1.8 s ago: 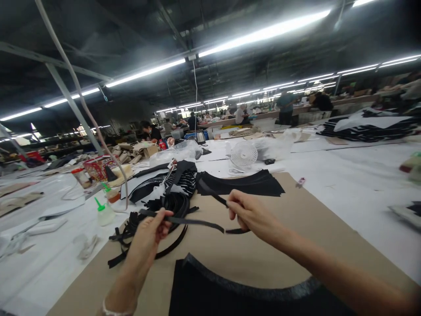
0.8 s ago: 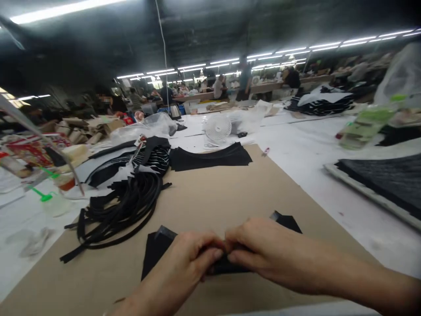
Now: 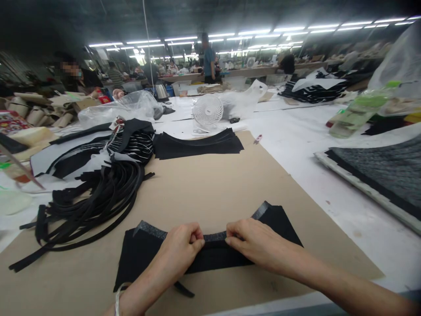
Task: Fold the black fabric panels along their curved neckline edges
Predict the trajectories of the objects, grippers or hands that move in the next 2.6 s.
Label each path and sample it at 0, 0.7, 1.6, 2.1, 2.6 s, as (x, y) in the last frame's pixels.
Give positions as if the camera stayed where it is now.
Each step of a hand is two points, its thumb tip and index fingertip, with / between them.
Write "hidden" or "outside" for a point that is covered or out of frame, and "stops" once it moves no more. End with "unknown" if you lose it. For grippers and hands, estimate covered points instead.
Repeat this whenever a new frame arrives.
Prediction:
left hand: (200, 242)/(202, 246) (200, 241)/(200, 243) (197, 241)/(200, 243) (196, 239)/(198, 235) (203, 257)/(220, 244)
right hand: (233, 238)/(236, 250) (229, 238)/(232, 248) (225, 236)/(231, 247) (226, 236)/(231, 242) (228, 240)/(237, 237)

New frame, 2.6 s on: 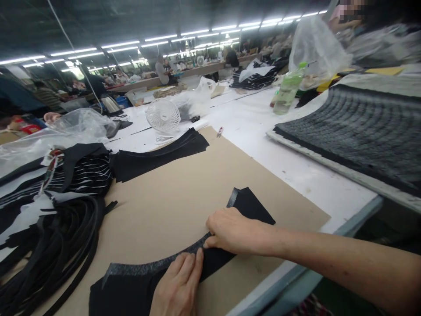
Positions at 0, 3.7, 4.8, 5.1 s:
narrow curved black strip: (200, 248) (211, 238) (182, 263) (180, 263)
right hand: (207, 244)/(216, 236) (237, 199)/(239, 199) (203, 263)/(182, 270) (204, 260)/(183, 270)

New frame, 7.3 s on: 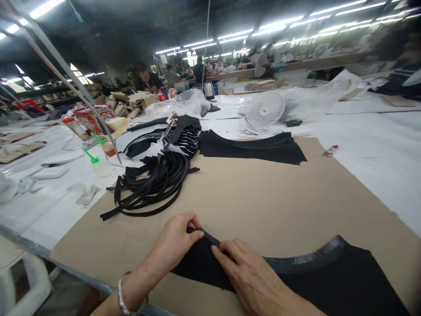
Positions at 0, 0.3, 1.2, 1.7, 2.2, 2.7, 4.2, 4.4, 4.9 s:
black fabric panel with curved neckline: (280, 281) (280, 281) (280, 281) (280, 281) (280, 281) (295, 284) (258, 264) (254, 270) (253, 263)
narrow curved black strip: (268, 268) (270, 269) (278, 269) (277, 269) (278, 267) (287, 269) (270, 259) (256, 261) (252, 253)
left hand: (201, 233)/(199, 232) (202, 234)/(196, 233) (216, 236)/(203, 238) (203, 234)/(194, 231) (204, 234)/(195, 232) (221, 234)/(209, 230) (217, 269)/(228, 257) (218, 273)/(230, 258) (203, 264)/(216, 249)
right hand: (235, 271)/(212, 253) (235, 270)/(212, 253) (238, 268)/(216, 250) (240, 263)/(228, 262) (240, 264)/(222, 264) (232, 263)/(224, 247) (285, 249)/(273, 243) (268, 264)/(254, 242) (277, 280)/(260, 273)

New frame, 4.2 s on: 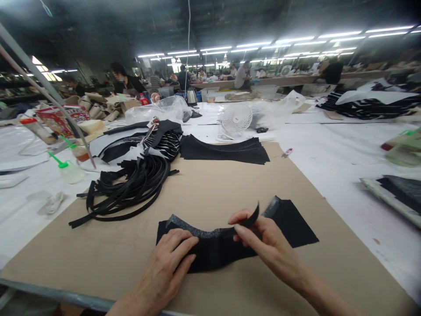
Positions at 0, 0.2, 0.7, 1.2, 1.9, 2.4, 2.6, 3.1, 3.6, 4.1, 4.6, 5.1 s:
black fabric panel with curved neckline: (227, 249) (224, 256) (224, 251) (231, 265) (231, 267) (235, 266) (233, 267) (238, 268) (239, 268) (237, 267) (247, 265) (246, 265)
narrow curved black strip: (227, 236) (221, 243) (220, 238) (221, 250) (223, 250) (229, 250) (228, 250) (228, 250) (229, 250) (226, 250) (238, 250) (235, 249)
left hand: (189, 256)/(199, 244) (191, 260)/(201, 246) (177, 255)/(190, 240) (175, 240)/(186, 234) (187, 238)/(192, 239) (199, 236)/(193, 244) (190, 234)/(186, 240) (186, 233)/(185, 239) (187, 232)/(186, 238) (184, 234)/(185, 239) (184, 233)/(184, 237) (168, 224)/(167, 226)
right hand: (237, 225)/(231, 224) (228, 242)/(218, 227) (237, 256)/(224, 253) (231, 264)/(212, 259) (227, 265)/(215, 252) (229, 263)/(217, 257) (230, 263)/(218, 257) (229, 263)/(215, 252) (230, 263)/(214, 250) (229, 263)/(214, 250) (205, 253)/(194, 247) (207, 254)/(197, 251)

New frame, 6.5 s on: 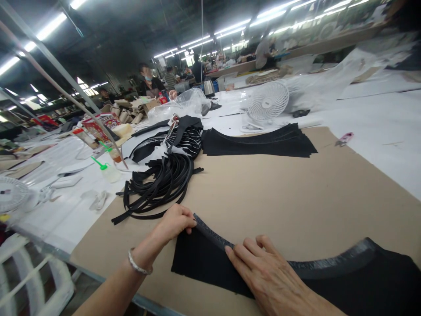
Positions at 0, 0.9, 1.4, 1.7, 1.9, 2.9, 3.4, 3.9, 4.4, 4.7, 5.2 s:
black fabric panel with curved neckline: (299, 286) (300, 287) (295, 285) (293, 287) (286, 290) (271, 286) stops
narrow curved black strip: (286, 270) (285, 270) (281, 268) (278, 260) (281, 263) stops
left hand: (196, 223)/(194, 228) (196, 222)/(194, 220) (187, 233)/(201, 227) (188, 235)/(196, 235) (190, 232)/(199, 222) (187, 230)/(198, 235) (181, 230)/(199, 235) (174, 225)/(191, 224) (171, 233)/(188, 232) (172, 235)/(188, 232) (170, 237)/(188, 232)
right hand: (244, 269)/(229, 254) (248, 263)/(228, 250) (246, 268)/(230, 258) (233, 259)/(223, 248) (212, 247)/(209, 232) (206, 243)/(202, 244) (204, 251)/(198, 247) (203, 247)/(200, 245) (195, 241)/(190, 236) (200, 243)/(190, 234) (201, 242)/(188, 235)

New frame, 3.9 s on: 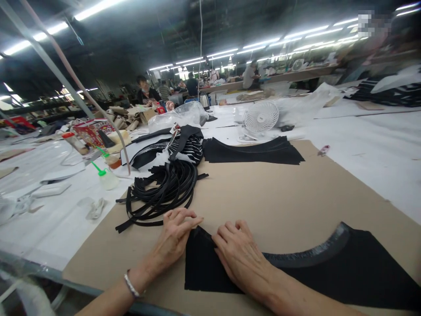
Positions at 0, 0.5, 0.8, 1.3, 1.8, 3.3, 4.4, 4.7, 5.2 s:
black fabric panel with curved neckline: (286, 277) (285, 276) (284, 275) (285, 275) (284, 274) (290, 282) (293, 282) (298, 282) (300, 282)
left hand: (189, 227)/(205, 226) (186, 236)/(203, 234) (187, 238)/(203, 235) (185, 240)/(202, 234) (183, 242)/(200, 236) (215, 249)/(227, 248) (223, 254)/(239, 258) (225, 259)/(242, 256) (222, 265)/(242, 254)
right hand: (219, 247)/(216, 246) (210, 243)/(205, 238) (215, 244)/(204, 237) (216, 243)/(202, 237) (215, 244)/(198, 234) (239, 258)/(237, 250) (247, 260)/(245, 266) (254, 261)/(251, 267) (258, 264)/(254, 270)

